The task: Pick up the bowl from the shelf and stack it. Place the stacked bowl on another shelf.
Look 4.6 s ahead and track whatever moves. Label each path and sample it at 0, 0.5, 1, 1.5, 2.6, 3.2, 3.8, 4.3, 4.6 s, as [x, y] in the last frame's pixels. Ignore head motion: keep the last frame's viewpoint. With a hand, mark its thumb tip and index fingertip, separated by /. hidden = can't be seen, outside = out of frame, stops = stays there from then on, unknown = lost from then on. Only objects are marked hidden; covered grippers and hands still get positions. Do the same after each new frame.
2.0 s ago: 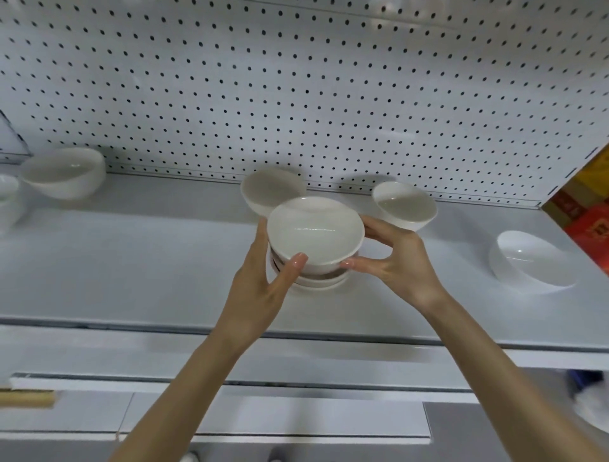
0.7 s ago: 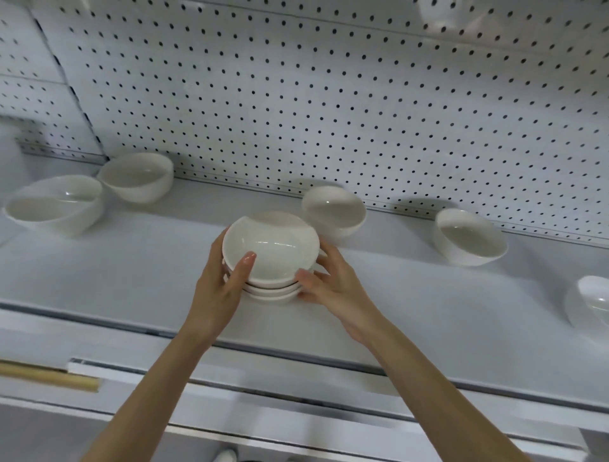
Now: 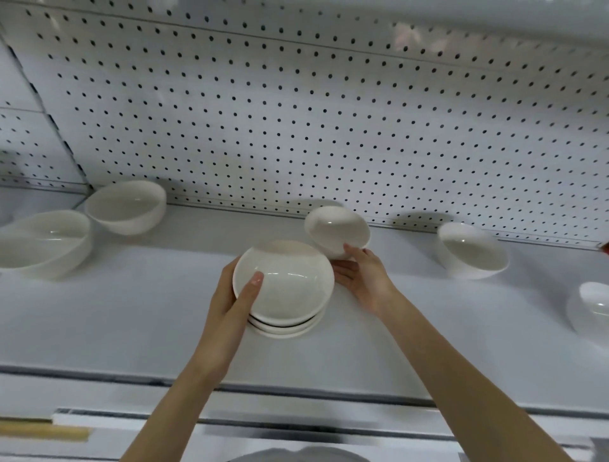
small white bowl: [284, 282] [284, 282] [284, 282] [284, 282] [284, 282] [268, 320] outside hidden hidden
small white bowl: [337, 231] [344, 219] [298, 255] [285, 265] [279, 272] [314, 283] outside hidden hidden
nested pair of white bowls: [284, 330] [284, 330] [284, 330] [284, 330] [284, 330] [295, 341] outside outside outside
left hand: [256, 276]/[255, 251] [242, 246]/[248, 218] [247, 245]/[265, 221] [242, 256]/[257, 234] [241, 269]/[251, 239] [290, 287]/[293, 257] outside unknown
right hand: [341, 245]/[343, 251] [362, 246]/[353, 241] [334, 267]/[323, 235] [318, 270]/[304, 252] [310, 288]/[318, 253] [324, 305]/[350, 282] outside unknown

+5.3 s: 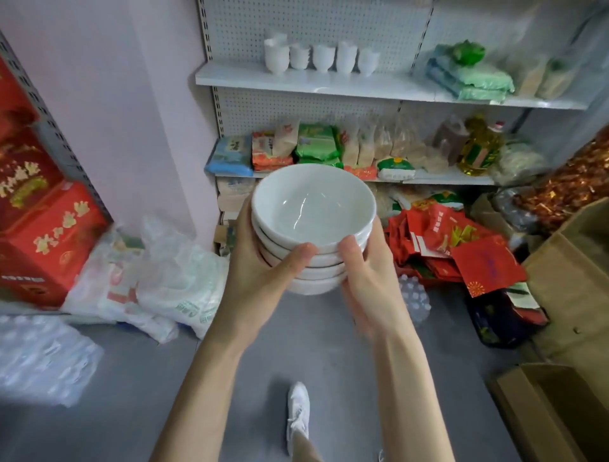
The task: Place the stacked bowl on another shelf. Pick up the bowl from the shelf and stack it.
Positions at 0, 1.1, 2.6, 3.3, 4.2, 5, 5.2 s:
small white bowl: [310, 261] [306, 64] [316, 65] [309, 61] [311, 41] hidden hidden
small white bowl: [314, 209] [305, 32] [316, 45] [309, 43] [311, 33] hidden hidden
nested pair of white bowls: [311, 280] [306, 70] [317, 68] [310, 65] [310, 45] hidden hidden
left hand: [320, 240]/[277, 184] [302, 32]/[294, 34] [314, 48]/[302, 51] [306, 47]/[298, 47] [300, 41]/[290, 37] [193, 60]/[116, 18] [222, 98]/outside
right hand: [333, 237]/[344, 192] [310, 50]/[318, 42] [318, 53]/[320, 54] [309, 50]/[313, 52] [312, 41]/[310, 27] [176, 61]/[92, 6] [151, 81]/outside

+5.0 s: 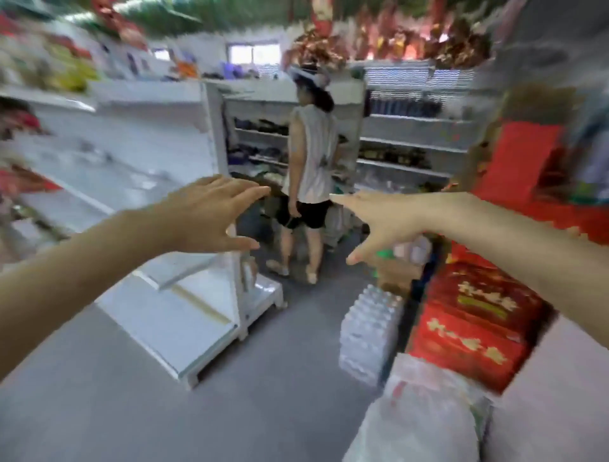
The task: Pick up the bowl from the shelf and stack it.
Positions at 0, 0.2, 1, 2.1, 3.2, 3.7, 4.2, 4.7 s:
white ceramic bowl: hidden hidden [139, 173] [139, 173] [138, 172] [138, 173] [106, 170] [74, 162]
white ceramic bowl: hidden hidden hidden [127, 182] [139, 188] [139, 189] [122, 179] [96, 168]
left hand: [265, 245]/[263, 189] [102, 206]/[104, 148] outside [81, 168]/[99, 159] [125, 172]/[145, 163] [130, 178]/[140, 162] [101, 174]/[104, 159] [68, 167]/[70, 153]
right hand: [341, 262]/[329, 189] [208, 214]/[186, 156] [61, 190]/[48, 161] [116, 185]/[143, 170] [134, 182]/[155, 186] [139, 180]/[154, 189] [123, 176]/[135, 177] [99, 164]/[107, 166]

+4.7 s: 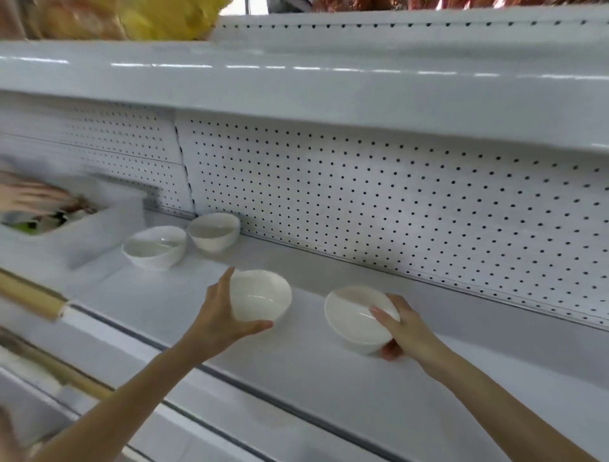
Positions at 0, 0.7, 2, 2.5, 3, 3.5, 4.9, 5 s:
white ceramic bowl: [259, 298] [220, 294] stops
white ceramic bowl: [361, 318] [311, 290] stops
white ceramic bowl: [214, 231] [214, 231] [212, 229] [210, 228] [221, 212] [225, 259] [215, 283] [215, 283]
left hand: [269, 329]/[232, 267] [204, 297]/[215, 238] [160, 263]/[131, 224] [157, 265]/[137, 229] [181, 229]/[172, 192] [211, 285]/[224, 239] [213, 251]/[229, 248] [211, 251]/[229, 247]
right hand: [371, 306]/[375, 300] [305, 270]/[339, 250] [215, 231]/[240, 230] [217, 232]/[221, 238] [235, 221]/[239, 223] [238, 271]/[253, 258] [326, 291]/[352, 277] [322, 291]/[342, 287]

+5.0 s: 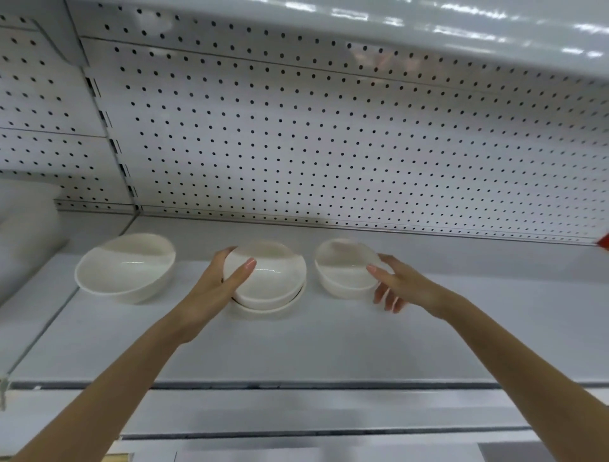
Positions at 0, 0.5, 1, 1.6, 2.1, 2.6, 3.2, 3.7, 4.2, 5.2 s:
white ceramic bowl: [347, 268] [352, 256] [272, 239] [263, 257] [264, 262] [264, 272] [264, 272] [264, 272] [264, 272] [264, 279]
white ceramic bowl: [265, 273] [265, 273] [265, 273] [265, 273] [265, 273] [265, 273] [265, 273] [265, 273] [265, 273] [263, 293]
white ceramic bowl: [126, 268] [126, 268] [126, 268] [126, 268] [126, 268] [126, 268] [139, 266] [156, 212] [268, 230] [269, 248]
left hand: [257, 255]/[242, 242] [229, 237]/[230, 225] [232, 218]/[245, 209] [234, 243]/[236, 231] [239, 248]/[240, 238] [172, 238]/[167, 208] [42, 265]/[73, 256] [85, 196]/[84, 179] [229, 222]/[216, 193] [220, 236]/[246, 227]
right hand: [365, 266]/[370, 256] [367, 266]/[361, 270] [299, 242]/[292, 231] [282, 278]/[279, 238] [281, 284]/[282, 249] [257, 248]/[261, 202] [126, 242]/[140, 239] [144, 201]/[168, 199] [274, 257]/[276, 211] [295, 243]/[282, 238]

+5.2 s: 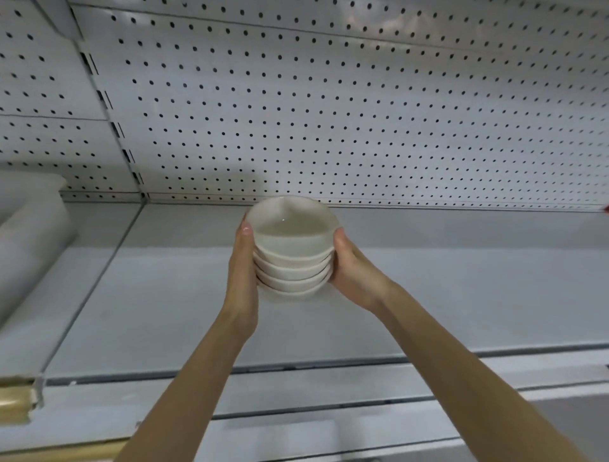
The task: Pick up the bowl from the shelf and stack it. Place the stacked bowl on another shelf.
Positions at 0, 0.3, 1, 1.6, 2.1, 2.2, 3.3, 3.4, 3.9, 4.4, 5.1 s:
white ceramic bowl: [293, 288] [311, 304] outside outside outside outside outside outside outside outside outside
white ceramic bowl: [293, 262] [316, 277] outside outside outside outside outside outside outside outside outside
white ceramic bowl: [293, 275] [312, 292] outside outside outside outside outside outside outside outside outside
white ceramic bowl: [292, 230] [318, 235] outside hidden hidden hidden hidden outside outside outside outside
left hand: [250, 219]/[271, 209] [278, 218]/[304, 214] outside unknown
right hand: [326, 223]/[305, 219] [354, 235]/[332, 223] outside unknown

